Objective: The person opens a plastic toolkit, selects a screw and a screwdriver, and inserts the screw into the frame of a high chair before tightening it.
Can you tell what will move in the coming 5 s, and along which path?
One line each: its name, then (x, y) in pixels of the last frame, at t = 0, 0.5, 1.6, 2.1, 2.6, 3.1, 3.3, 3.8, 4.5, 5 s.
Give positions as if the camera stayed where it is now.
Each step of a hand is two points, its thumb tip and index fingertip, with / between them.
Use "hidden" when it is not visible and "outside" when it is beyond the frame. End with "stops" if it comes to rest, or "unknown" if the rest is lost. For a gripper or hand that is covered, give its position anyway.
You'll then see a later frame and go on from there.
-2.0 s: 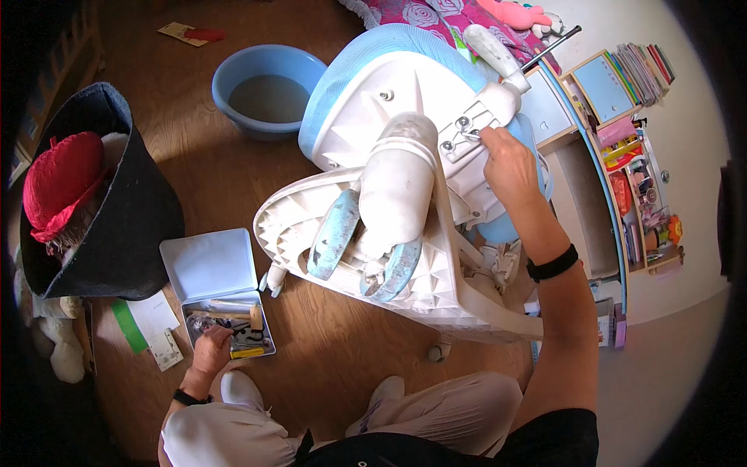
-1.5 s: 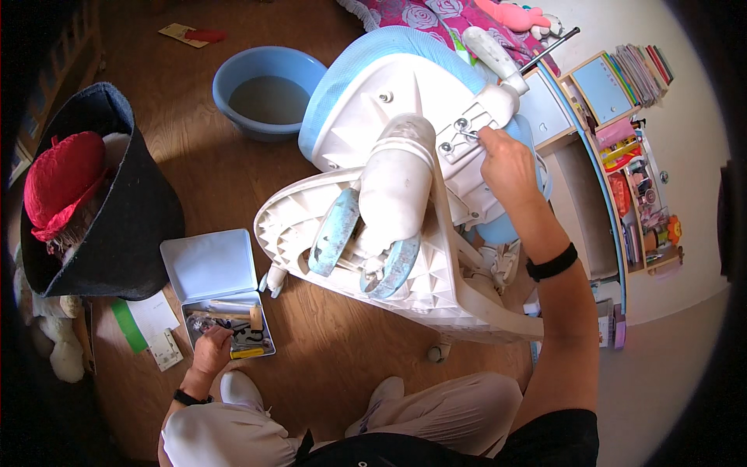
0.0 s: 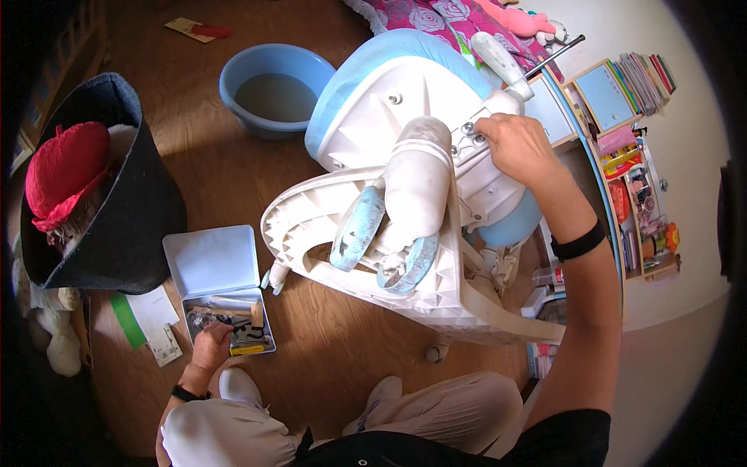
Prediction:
metal hex key: (474, 134) (478, 139) (457, 131) (449, 121) (448, 117) (450, 119) (451, 118) (457, 131) (466, 147) (457, 135)
left hand: (227, 334)/(230, 331) (227, 334)/(230, 330) (226, 335)/(228, 331) (227, 335)/(229, 331) (227, 334)/(230, 331) (228, 335)/(230, 330) (229, 335)/(231, 329) (227, 334)/(230, 331) (243, 273)/(246, 259) (256, 271)/(263, 258)
right hand: (495, 132)/(487, 132) (493, 155)/(492, 148) (464, 132)/(444, 143) (455, 132)/(448, 128) (453, 126)/(449, 133) (464, 133)/(480, 135) (461, 126)/(472, 124) (448, 98)/(456, 97) (464, 164)/(467, 163) (469, 155)/(462, 147)

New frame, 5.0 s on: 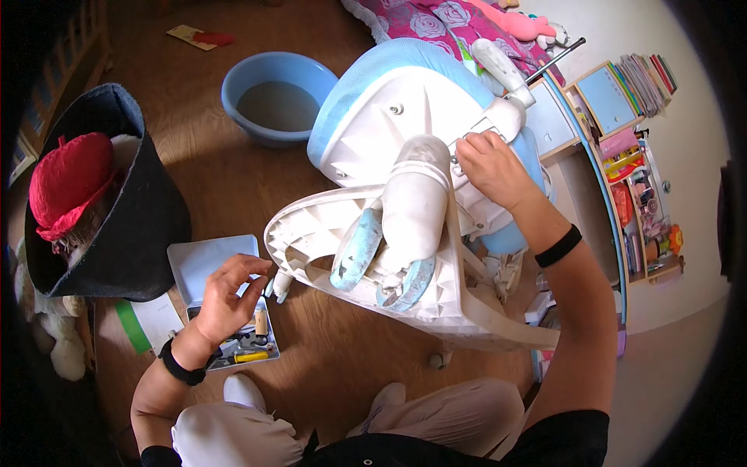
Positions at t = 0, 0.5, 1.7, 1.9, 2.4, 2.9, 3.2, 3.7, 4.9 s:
metal hex key: (459, 145) (465, 137) (477, 132) (478, 131) (470, 150) (466, 150) (471, 144) (478, 132) hidden
left hand: (260, 281)/(268, 269) (255, 283)/(263, 270) (251, 290)/(258, 278) (251, 290)/(256, 277) (252, 291)/(257, 279) stops
right hand: (470, 165)/(464, 157) (475, 122)/(471, 111) (459, 123)/(459, 118) (485, 113)/(491, 112) (467, 166)/(475, 159) (462, 176)/(463, 169) (454, 160)/(451, 158) (482, 118)/(489, 118) (450, 164)/(448, 162)

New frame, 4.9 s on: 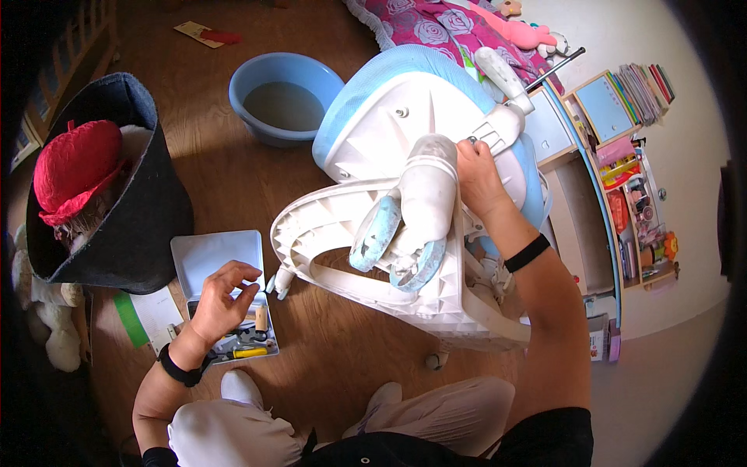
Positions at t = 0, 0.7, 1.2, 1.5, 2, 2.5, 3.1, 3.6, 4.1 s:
metal hex key: hidden hidden hidden (459, 133) (454, 195) (461, 173) (457, 172) (456, 169) (450, 164)
left hand: (253, 289)/(258, 278) (252, 290)/(256, 280) (254, 290)/(260, 279) (254, 291)/(258, 281) (252, 298)/(255, 289) (249, 320)/(253, 311) stops
right hand: (451, 166)/(449, 164) (441, 137)/(442, 136) (452, 147)/(448, 143) (466, 137)/(468, 132) (466, 205)/(463, 200) (476, 179)/(470, 174) (468, 174)/(466, 172) (466, 171)/(465, 175) (461, 164)/(460, 165)

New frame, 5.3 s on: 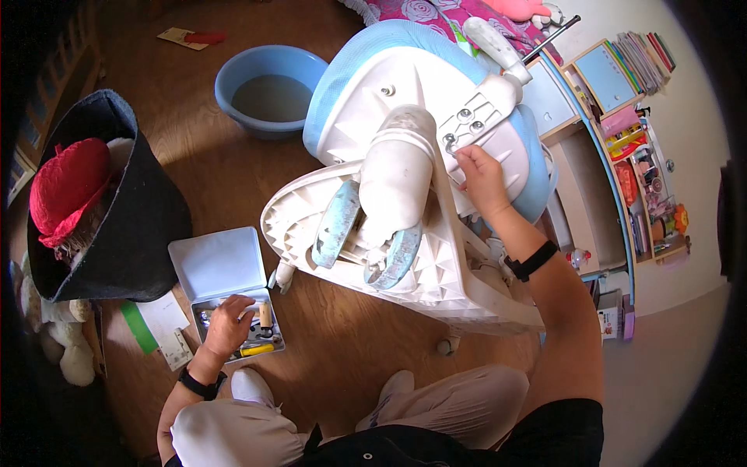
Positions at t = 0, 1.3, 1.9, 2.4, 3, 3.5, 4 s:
metal hex key: (452, 151) (438, 167) (455, 153) (450, 149) (452, 145) (446, 140) (458, 138)
right hand: (458, 156)/(457, 159) (450, 171)/(461, 169) (458, 155)/(467, 154) (454, 151)/(462, 151) (454, 148)/(462, 149) (446, 133)/(459, 135) (454, 142)/(465, 144)

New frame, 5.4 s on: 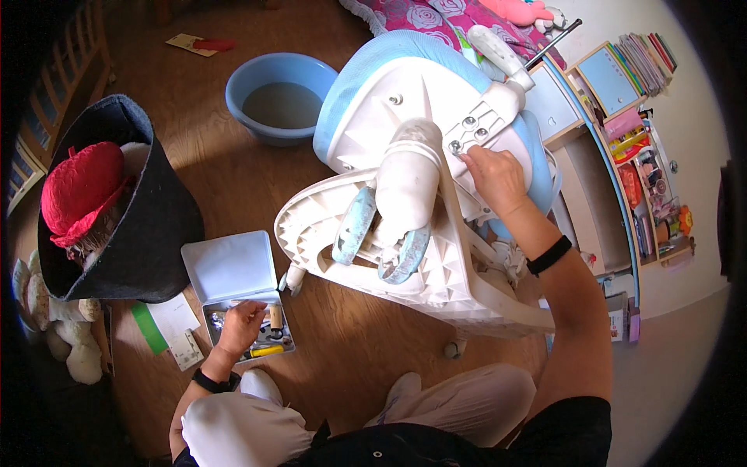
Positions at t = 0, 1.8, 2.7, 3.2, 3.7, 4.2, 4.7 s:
metal hex key: (459, 153) (440, 169) (437, 158) (426, 162) (431, 142) (431, 144) (425, 138)
right hand: (464, 158)/(473, 162) (446, 161)/(449, 175) (443, 154)/(434, 169) (440, 149)/(430, 162) (430, 150)/(423, 152) (439, 155)/(449, 164) (434, 144)/(439, 139)

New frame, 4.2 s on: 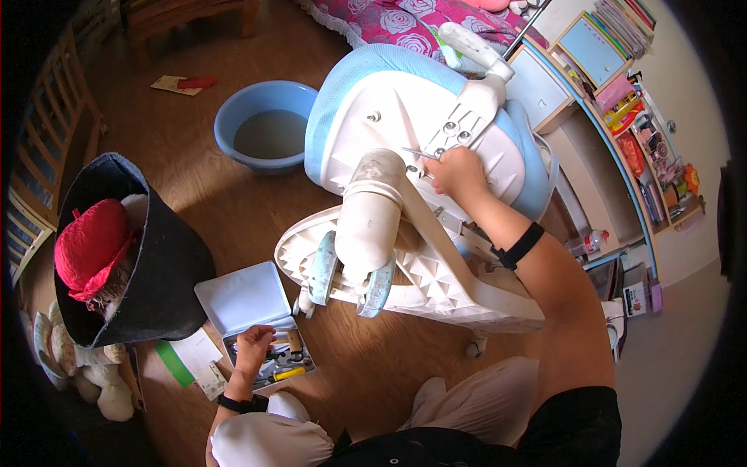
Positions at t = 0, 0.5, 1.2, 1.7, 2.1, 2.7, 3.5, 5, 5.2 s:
metal hex key: (418, 153) (410, 148) (450, 167) (427, 173) (421, 172) (413, 164) (416, 156) (437, 164) (427, 160)
right hand: (427, 162)/(438, 169) (419, 153)/(423, 147) (459, 168)/(464, 174) (431, 174)/(444, 183) (423, 168)/(427, 186) (420, 160)/(412, 175) (430, 162)/(440, 172) (437, 173)/(448, 184) (430, 166)/(440, 180)

